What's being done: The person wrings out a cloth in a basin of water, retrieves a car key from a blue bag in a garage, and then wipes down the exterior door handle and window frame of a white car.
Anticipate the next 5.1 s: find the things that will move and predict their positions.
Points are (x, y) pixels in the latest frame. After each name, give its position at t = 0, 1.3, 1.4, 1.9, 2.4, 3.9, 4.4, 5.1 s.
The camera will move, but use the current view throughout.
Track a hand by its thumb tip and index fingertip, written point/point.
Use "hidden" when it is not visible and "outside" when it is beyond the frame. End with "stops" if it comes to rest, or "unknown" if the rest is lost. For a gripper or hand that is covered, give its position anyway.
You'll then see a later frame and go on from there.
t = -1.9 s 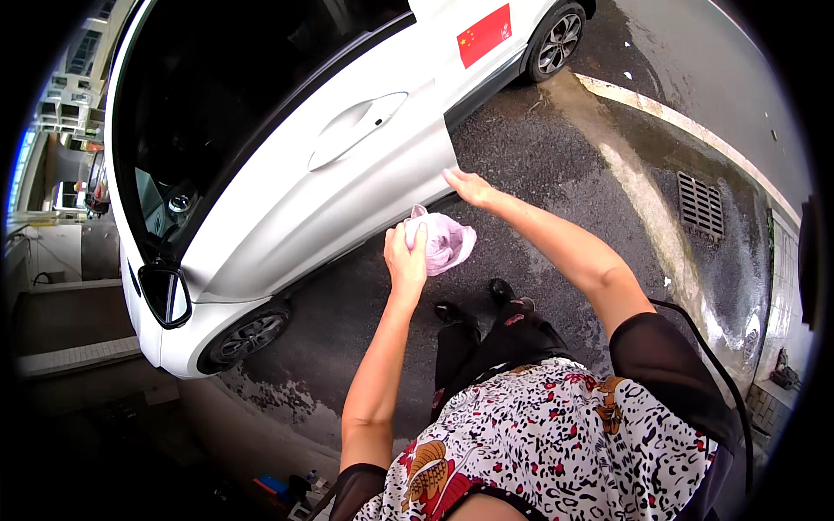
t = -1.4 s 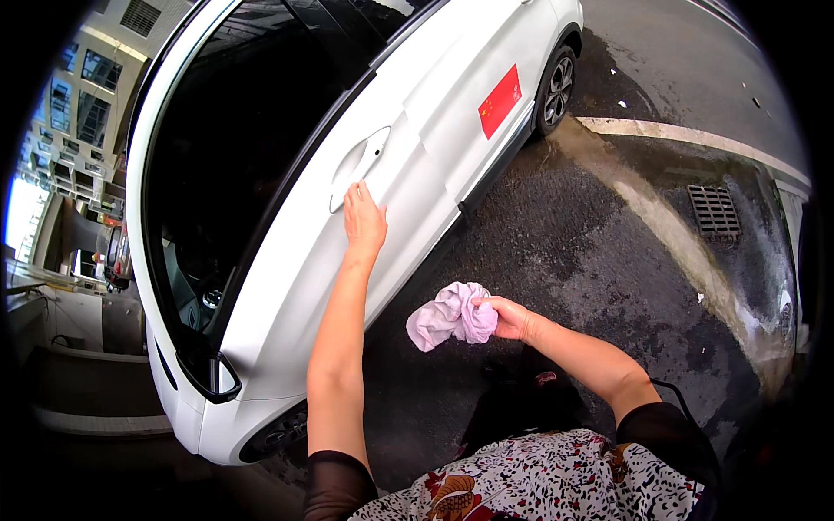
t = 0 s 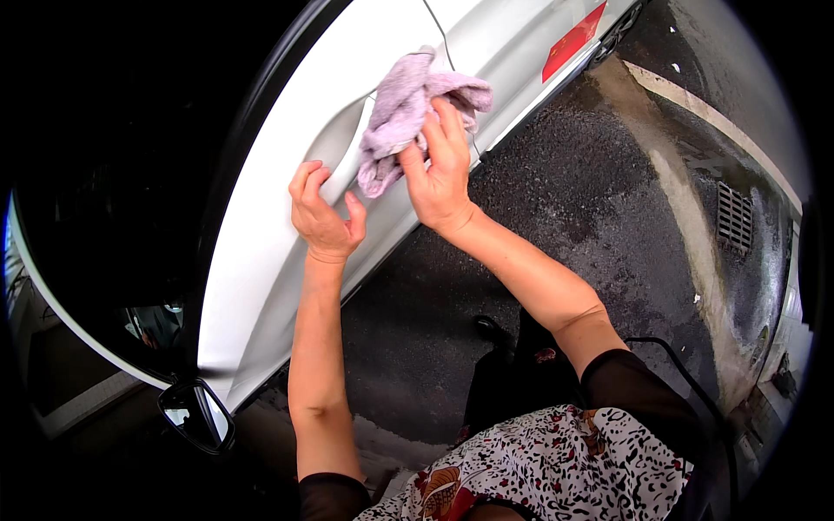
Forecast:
light purple cloth: (410, 115) (489, 151) (486, 152) (419, 222) (455, 193) (353, 256) (352, 273) (350, 271)
left hand: (339, 192)/(317, 169) (452, 267)/(443, 256) (450, 265)/(441, 255) (402, 271)/(403, 268) (418, 241)/(419, 236) (360, 256)/(346, 255) (352, 281)/(346, 273) (357, 272)/(351, 270)
right hand: (395, 145)/(402, 133) (483, 133)/(484, 139) (484, 136)/(484, 142) (415, 206)/(410, 209) (456, 169)/(447, 167) (358, 243)/(351, 238) (358, 254)/(351, 252) (352, 270)/(352, 268)

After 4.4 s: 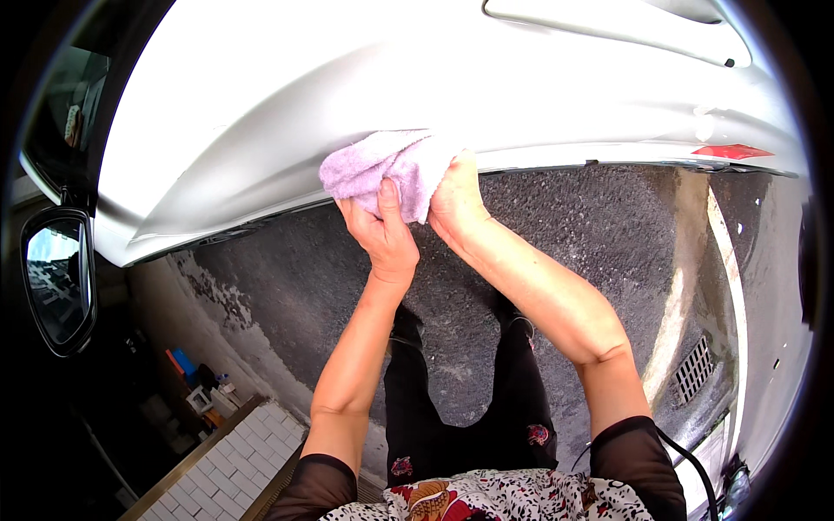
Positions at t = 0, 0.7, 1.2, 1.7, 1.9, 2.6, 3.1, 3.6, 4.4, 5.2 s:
light purple cloth: (388, 169) (386, 165) (379, 175) (428, 174) (452, 171) (635, 132) (379, 95) (241, 112) (245, 175) (359, 181)
left hand: (386, 179)/(380, 163) (397, 172)/(386, 164) (373, 186)/(372, 178) (441, 177)/(429, 159) (475, 174)/(465, 160) (641, 159)/(641, 111) (366, 108)/(360, 89) (343, 192)/(350, 186) (349, 278)/(348, 276) (385, 266)/(376, 263)
right hand: (413, 150)/(404, 142) (391, 166)/(392, 162) (393, 180)/(390, 172) (441, 161)/(436, 153) (473, 156)/(467, 146) (617, 141)/(632, 114) (366, 142)/(396, 32) (275, 167)/(206, 153) (261, 195)/(240, 196) (347, 225)/(348, 202)

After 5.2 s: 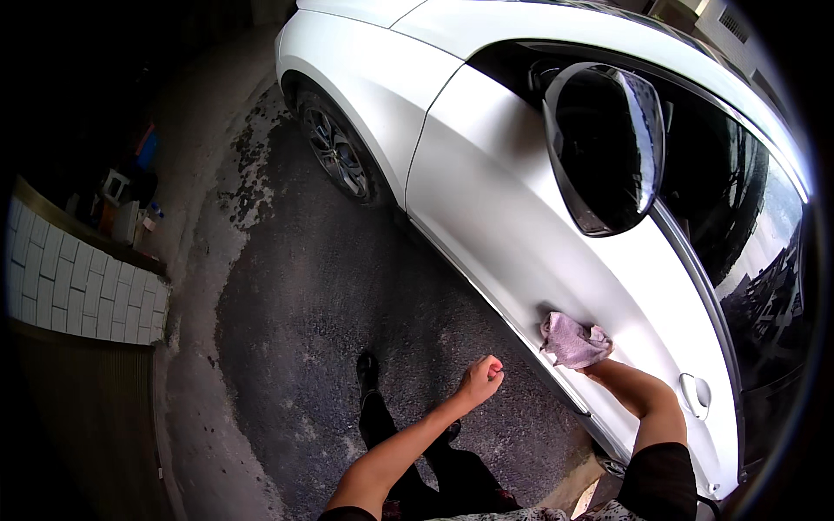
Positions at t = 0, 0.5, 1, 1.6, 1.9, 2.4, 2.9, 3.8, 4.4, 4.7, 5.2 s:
light purple cloth: (573, 341) (674, 392) (671, 390) (667, 409) (636, 480) outside outside outside (463, 222) (461, 191) (374, 213)
white car front door: (612, 267) (612, 267) (607, 266) (606, 267) (613, 308) (564, 393) (525, 413) (544, 431) (555, 417) (548, 393) (552, 403)
left hand: (501, 375)/(497, 368) (613, 386)/(625, 370) (665, 388)/(686, 365) (657, 398)/(673, 385) (626, 453)/(642, 442) outside outside outside outside outside outside
right hand: (542, 348)/(542, 334) (662, 384)/(671, 370) (658, 394)/(679, 355) (631, 407)/(660, 376) (611, 461)/(641, 442) outside outside outside (491, 219)/(528, 183) (471, 180)/(505, 151) (384, 204)/(411, 171)

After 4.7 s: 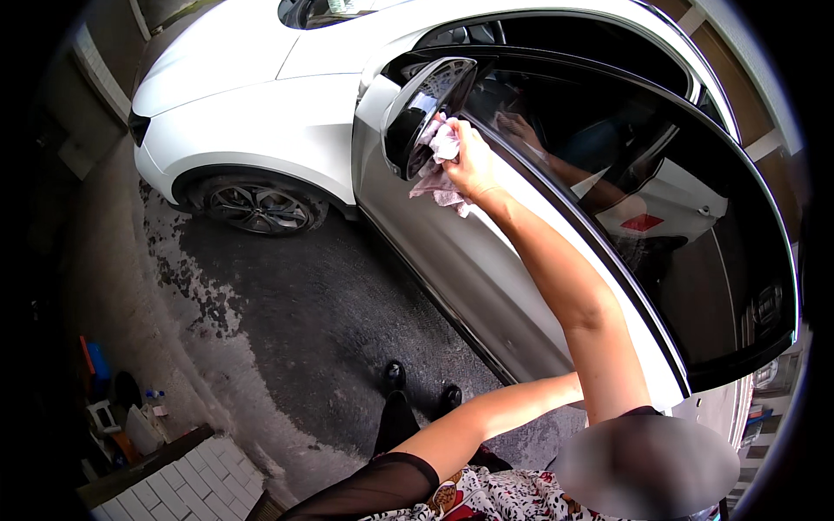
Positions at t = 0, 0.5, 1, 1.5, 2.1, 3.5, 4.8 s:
light purple cloth: (440, 163) (428, 205) (482, 242) (469, 155) (435, 127) (612, 441) (566, 475)
white car front door: (554, 234) (559, 239) (557, 252) (558, 242) (544, 244) (593, 348) (585, 370)
left hand: (606, 361)/(623, 361) (617, 394)/(627, 384) (613, 387)/(621, 381) (609, 389)/(622, 379) (613, 386)/(619, 380) (556, 406)/(564, 406) (521, 424)/(537, 423)
right hand: (442, 153)/(451, 125) (428, 197)/(432, 170) (510, 218)/(472, 199) (485, 134)/(474, 125) (441, 121)/(446, 102) (623, 430)/(627, 420) (607, 427)/(597, 412)

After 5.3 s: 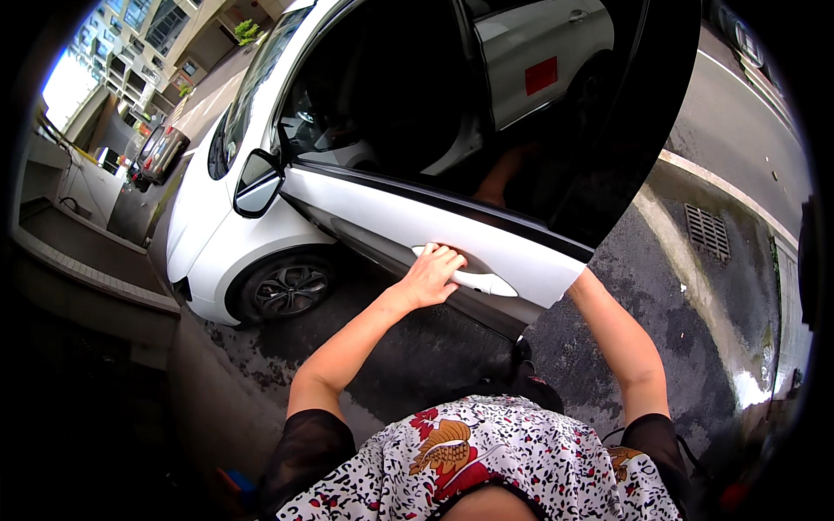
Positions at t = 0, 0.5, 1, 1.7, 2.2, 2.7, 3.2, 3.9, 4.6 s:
light purple cloth: (566, 305) (580, 302) (624, 419) (679, 482) hidden (750, 459) (769, 419) hidden (758, 439)
white car front door: (437, 215) (478, 213) (502, 209) hidden hidden hidden hidden (662, 340) (662, 340)
left hand: (453, 283)/(461, 266) (447, 275)/(451, 258) (426, 261)/(434, 241) (593, 353)/(595, 344) (736, 457)/(721, 465) (752, 450)/(746, 451) (771, 407)/(766, 414) unknown
right hand: (531, 233)/(518, 234) (591, 282)/(586, 279) (636, 400)/(632, 399) (681, 473)/(685, 470) (728, 491)/(730, 487) unknown

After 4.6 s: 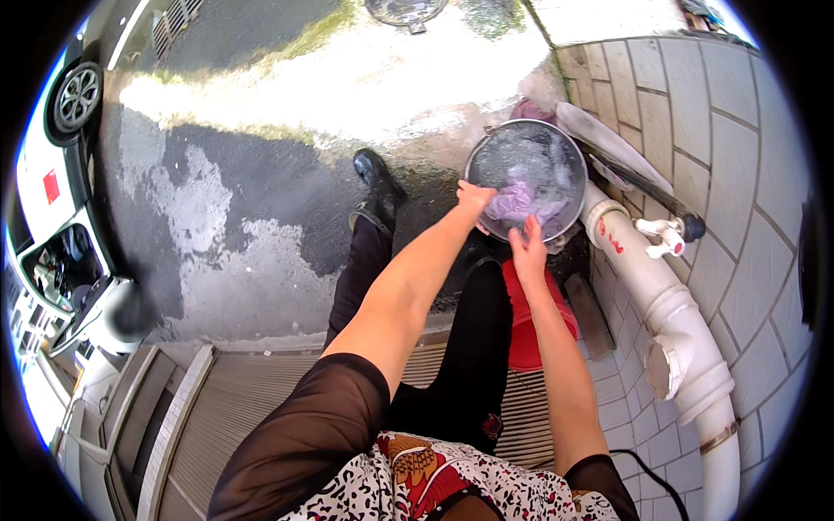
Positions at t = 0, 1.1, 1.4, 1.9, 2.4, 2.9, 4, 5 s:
light purple cloth: (519, 202) (516, 199) (509, 195) (490, 171) (490, 171) (490, 171) (409, 126) (435, 120)
metal bucket: (525, 180) (525, 183) (523, 181) (526, 182) (488, 151) (439, 119) (422, 113) (422, 113)
left hand: (490, 191)/(462, 184) (509, 191)/(514, 176) (512, 208)/(511, 205) (523, 146)/(539, 144) (426, 174)/(429, 183) (496, 187)/(503, 183) (433, 135)/(416, 123) (412, 124)/(393, 119)
right hand: (522, 231)/(532, 214) (520, 264)/(528, 261) (567, 216)/(569, 222) (562, 222)/(566, 244) (518, 193)/(529, 196) (460, 117)/(463, 117) (442, 135)/(444, 133) (464, 101)/(468, 116)

